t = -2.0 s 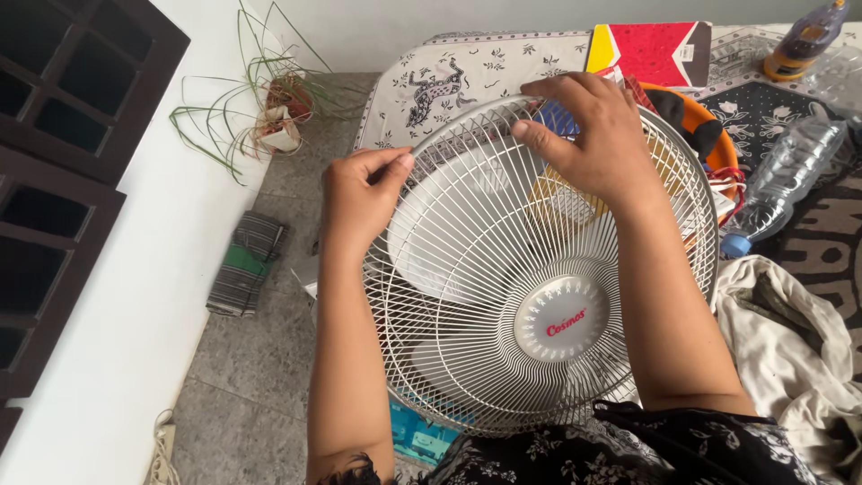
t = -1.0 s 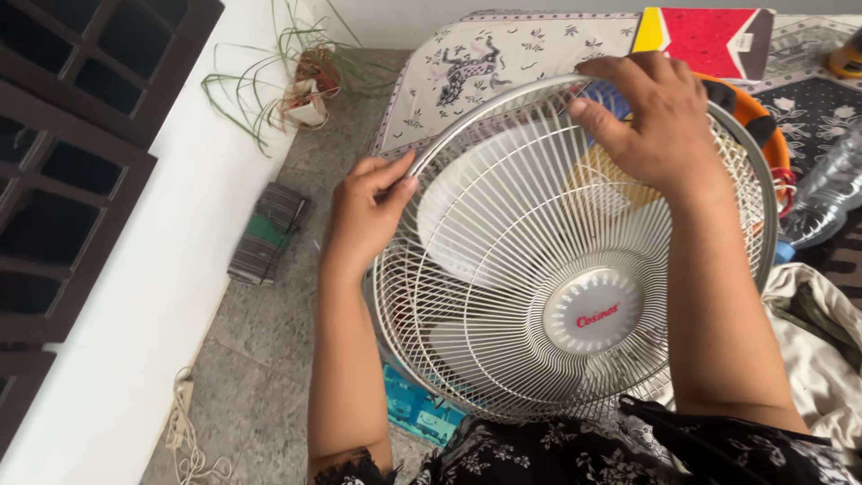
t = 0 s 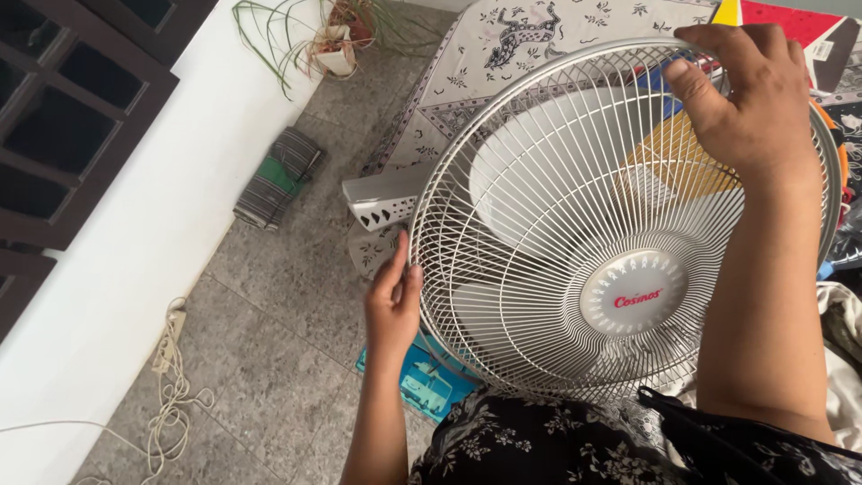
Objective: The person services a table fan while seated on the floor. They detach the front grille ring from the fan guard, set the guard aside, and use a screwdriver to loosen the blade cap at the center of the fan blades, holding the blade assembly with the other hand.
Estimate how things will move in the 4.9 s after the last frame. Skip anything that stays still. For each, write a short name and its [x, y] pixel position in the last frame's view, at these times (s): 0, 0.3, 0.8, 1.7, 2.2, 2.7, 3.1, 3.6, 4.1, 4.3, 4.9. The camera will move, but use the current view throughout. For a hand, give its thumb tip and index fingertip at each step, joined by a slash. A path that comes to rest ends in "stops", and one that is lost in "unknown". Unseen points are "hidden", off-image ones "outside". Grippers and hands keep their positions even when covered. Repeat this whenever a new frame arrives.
white wire front fan guard with Cosmos logo: [613, 242] [634, 221] [608, 213] [658, 222] [610, 163] [600, 151] [602, 141] [644, 106] [657, 96] [663, 95] [656, 115]
grey flexible grille ring: [438, 168] [459, 171] [416, 174] [477, 193] [472, 325] [471, 313] [516, 306] [540, 252] [540, 239] [567, 240] [580, 265]
table fan with white blades and rear guard: [599, 256] [621, 228] [595, 213] [635, 236] [589, 171] [582, 162] [588, 149] [623, 117] [632, 109] [636, 110] [626, 127]
left hand: [419, 269]/[403, 233] [501, 303]/[434, 242] [470, 276]/[401, 229] [508, 305]/[438, 234] [458, 181]/[415, 152] [461, 120]/[416, 96] [468, 103]/[437, 75] [530, 71]/[501, 53] [543, 66]/[513, 48] [550, 66]/[518, 47] [539, 87]/[477, 41]
right hand: [674, 80]/[690, 46] [702, 76]/[726, 47] [826, 169]/[822, 155] [860, 214]/[818, 198] [843, 130]/[803, 126] [784, 138]/[751, 143] [808, 169]/[780, 156] [842, 210]/[845, 205] [599, 268]/[571, 258] [681, 267]/[664, 256] [781, 243]/[756, 214]

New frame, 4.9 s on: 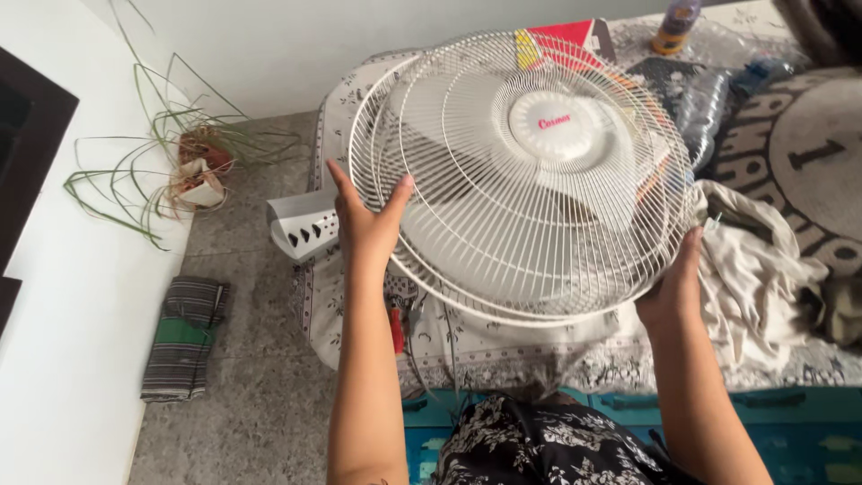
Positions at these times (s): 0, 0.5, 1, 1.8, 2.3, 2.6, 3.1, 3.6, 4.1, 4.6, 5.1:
white wire front fan guard with Cosmos logo: [532, 162] [531, 158] [543, 154] [543, 163] [540, 154] [549, 137] [545, 120] [530, 142] [530, 139] [530, 131] [534, 127]
grey flexible grille ring: [539, 327] [547, 335] [564, 343] [693, 246] [714, 177] [736, 129] [724, 81] [681, 119] [683, 119] [675, 115] [557, 328]
table fan with white blades and rear guard: [512, 182] [510, 180] [525, 178] [528, 183] [523, 176] [533, 159] [535, 144] [520, 161] [517, 158] [517, 147] [517, 147]
left hand: [411, 180]/[324, 159] [413, 195]/[348, 167] [419, 191]/[367, 137] [387, 115]/[385, 94] [376, 127]/[379, 102] [367, 131]/[368, 104] [368, 137]/[362, 115] [378, 137]/[359, 120] [376, 132]/[361, 109] [402, 130]/[372, 107] [403, 123]/[373, 106]
right hand: [700, 227]/[657, 208] [682, 201]/[653, 194] [693, 209]/[683, 187] [703, 217]/[690, 194] [706, 195]/[695, 174] [724, 152]/[706, 134] [714, 81]/[696, 77] [682, 123]/[668, 124] [678, 117]/[659, 108] [695, 122]/[676, 117] [703, 136]/[692, 143]

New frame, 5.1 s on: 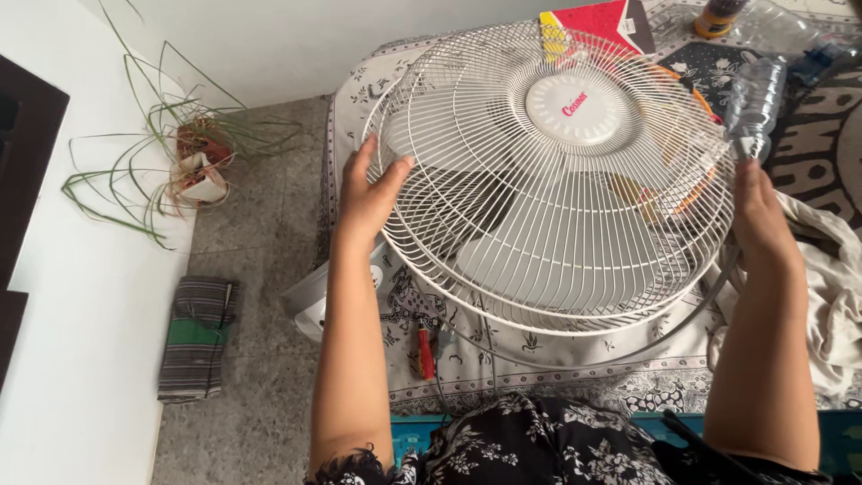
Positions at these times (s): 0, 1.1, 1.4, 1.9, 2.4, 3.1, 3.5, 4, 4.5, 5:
white wire front fan guard with Cosmos logo: [559, 159] [562, 151] [563, 151] [556, 170] [535, 183] [554, 140] [564, 127] [559, 124] [547, 126] [545, 135]
grey flexible grille ring: [579, 368] [588, 358] [591, 357] [577, 372] [553, 371] [575, 335] [579, 303] [574, 279] [549, 279] [542, 288]
table fan with white blades and rear guard: [539, 182] [548, 171] [548, 173] [542, 188] [527, 197] [543, 155] [551, 144] [548, 142] [537, 142] [532, 151]
left hand: [409, 159]/[373, 133] [414, 158]/[381, 128] [421, 159]/[379, 129] [411, 171]/[376, 139] [395, 202]/[361, 160] [424, 137]/[391, 106] [444, 122]/[405, 98] [441, 118]/[403, 94] [429, 121]/[389, 98] [422, 133]/[382, 110]
right hand: [754, 165]/[736, 166] [734, 170]/[732, 160] [732, 170]/[732, 159] [726, 187]/[730, 172] [705, 206]/[702, 193] [779, 174]/[758, 166] [827, 163]/[800, 154] [796, 191]/[781, 178] [746, 181]/[728, 171] [738, 170]/[709, 164]

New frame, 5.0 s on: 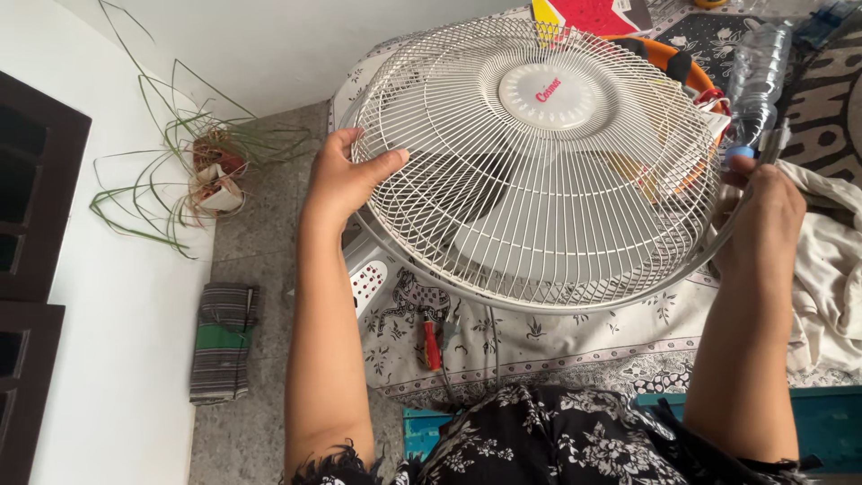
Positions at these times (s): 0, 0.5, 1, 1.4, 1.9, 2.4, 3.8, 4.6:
white wire front fan guard with Cosmos logo: [541, 145] [562, 141] [591, 143] [678, 135] [690, 135] [686, 134] [810, 134] outside
grey flexible grille ring: [552, 310] [553, 321] [673, 306] [691, 318] [681, 325] [674, 335] [342, 59] [285, 154]
table fan with white blades and rear guard: [528, 164] [531, 167] [533, 166] [531, 169] [534, 164] [542, 168] [508, 181] [501, 183]
left hand: [402, 155]/[360, 132] [404, 160]/[377, 148] [430, 166]/[399, 144] [421, 180]/[391, 153] [402, 181]/[377, 150] [363, 186]/[374, 151] [342, 211]/[335, 171] [345, 225]/[347, 191]
right hand: [770, 169]/[736, 163] [764, 180]/[731, 174] [743, 201]/[752, 201] [814, 231]/[824, 239] [822, 252]/[835, 237] [790, 258]/[799, 238] outside outside

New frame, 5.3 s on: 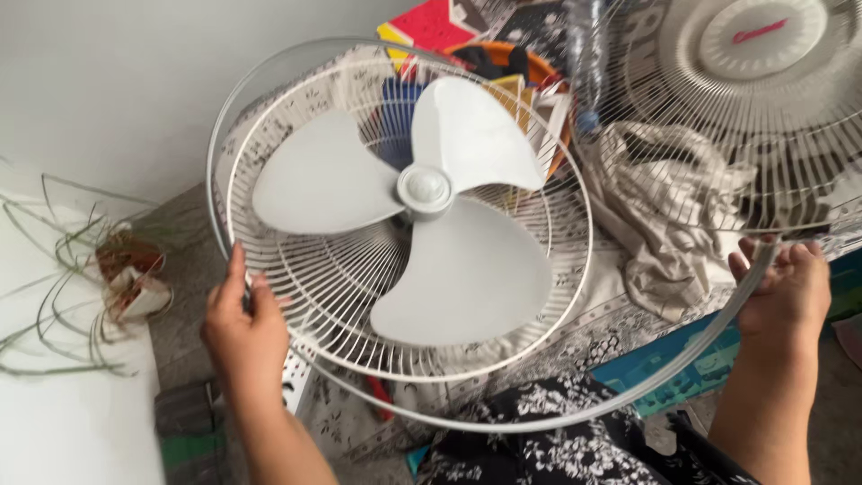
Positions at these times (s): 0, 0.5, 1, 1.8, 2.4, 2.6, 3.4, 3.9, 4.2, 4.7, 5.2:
grey flexible grille ring: [444, 423] [447, 403] [442, 411] [476, 396] [310, 266] [305, 221] [460, 390] [448, 386] [460, 392] stops
table fan with white blades and rear guard: [420, 202] [434, 193] [451, 210] [485, 221] [466, 199] [468, 190] [467, 224] [432, 225] [440, 230] stops
left hand: [259, 282]/[240, 244] [278, 275]/[237, 228] [294, 281]/[255, 246] [335, 253]/[325, 253] [307, 248]/[301, 234] [303, 217]/[301, 205] [320, 289]/[299, 276] [283, 314]/[265, 303] [295, 323]/[282, 315] [304, 337]/[285, 328] [310, 340]/[290, 331]
right hand: [804, 249]/[805, 233] [620, 339]/[611, 325] [617, 362]/[618, 344] [600, 300]/[597, 285] [610, 247]/[611, 237] [593, 250]/[594, 242] [567, 280]/[572, 276] [544, 266]/[549, 262] [549, 266]/[552, 250] [555, 266]/[556, 247] [559, 267]/[564, 254]

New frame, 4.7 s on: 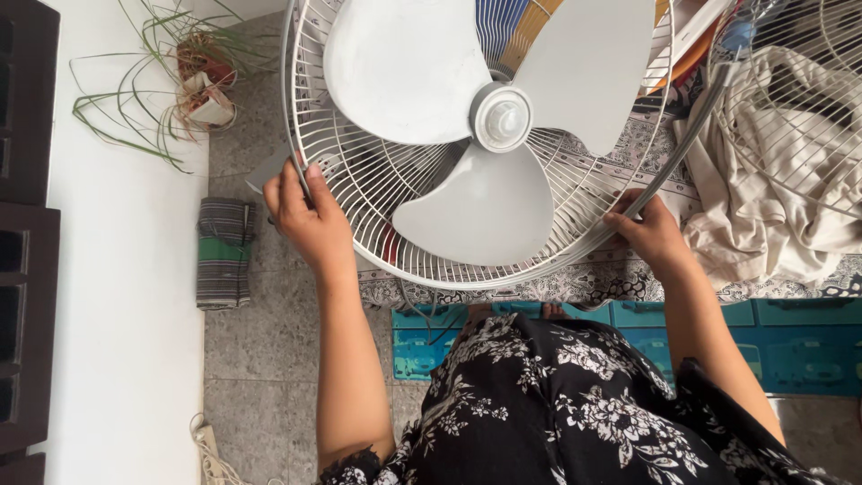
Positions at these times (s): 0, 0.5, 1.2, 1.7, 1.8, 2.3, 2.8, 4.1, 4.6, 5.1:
grey flexible grille ring: [444, 286] [442, 286] [420, 286] [418, 280] [418, 282] [413, 287] [410, 288] [415, 291] [395, 292] [401, 273]
table fan with white blades and rear guard: [494, 121] [498, 125] [497, 127] [499, 131] [500, 129] [501, 133] [498, 135] [508, 137] [489, 143] [479, 143]
left hand: [314, 169]/[298, 153] [320, 176]/[303, 159] [315, 164]/[302, 148] [300, 125]/[285, 103] [302, 129]/[288, 107] [315, 170]/[302, 148] [309, 167]/[296, 143] [330, 68]/[320, 47] outside outside
right hand: [602, 210]/[615, 191] [607, 215]/[620, 203] [627, 171]/[627, 168] [651, 123]/[648, 123] [650, 129]/[650, 129] [656, 147]/[657, 138] [664, 150]/[661, 144] [664, 120]/[656, 129] [672, 70]/[662, 65] [656, 16]/outside

